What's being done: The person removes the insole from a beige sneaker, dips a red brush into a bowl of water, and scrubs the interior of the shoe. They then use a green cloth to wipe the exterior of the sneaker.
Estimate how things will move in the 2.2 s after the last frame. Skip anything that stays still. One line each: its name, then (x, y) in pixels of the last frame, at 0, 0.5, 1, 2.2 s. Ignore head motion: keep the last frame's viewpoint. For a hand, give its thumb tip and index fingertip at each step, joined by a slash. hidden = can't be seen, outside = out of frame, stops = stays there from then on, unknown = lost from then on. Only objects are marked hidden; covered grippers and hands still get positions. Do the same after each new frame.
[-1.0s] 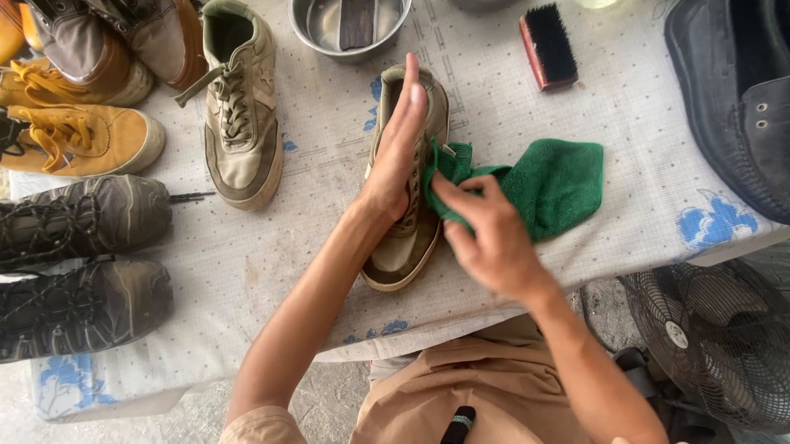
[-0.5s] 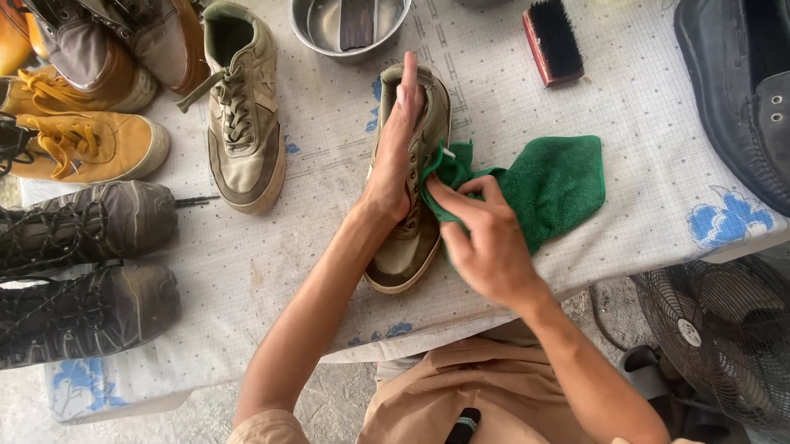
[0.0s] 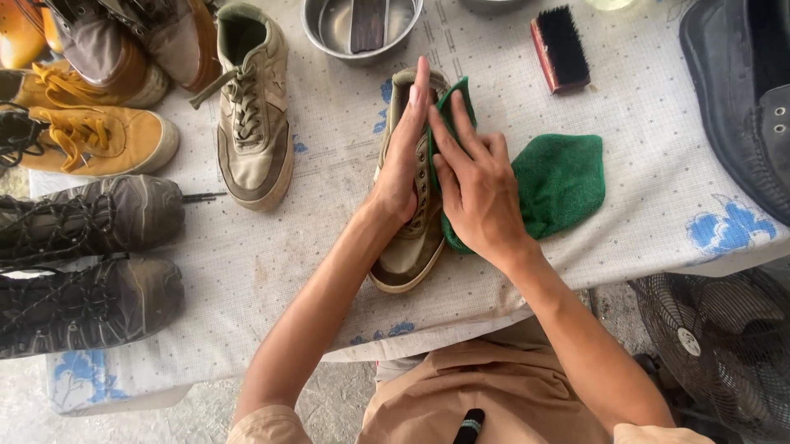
beige sneaker without laces: (413, 185) (415, 184) (414, 184) (410, 214)
green cloth: (537, 183) (528, 209) (530, 162) (586, 194)
left hand: (417, 94)/(422, 58) (413, 102)/(413, 57) (416, 102)/(413, 57) (371, 184)/(347, 87)
right hand: (439, 155)/(435, 109) (464, 207)/(450, 179) (433, 136)/(446, 92) (519, 164)/(459, 114)

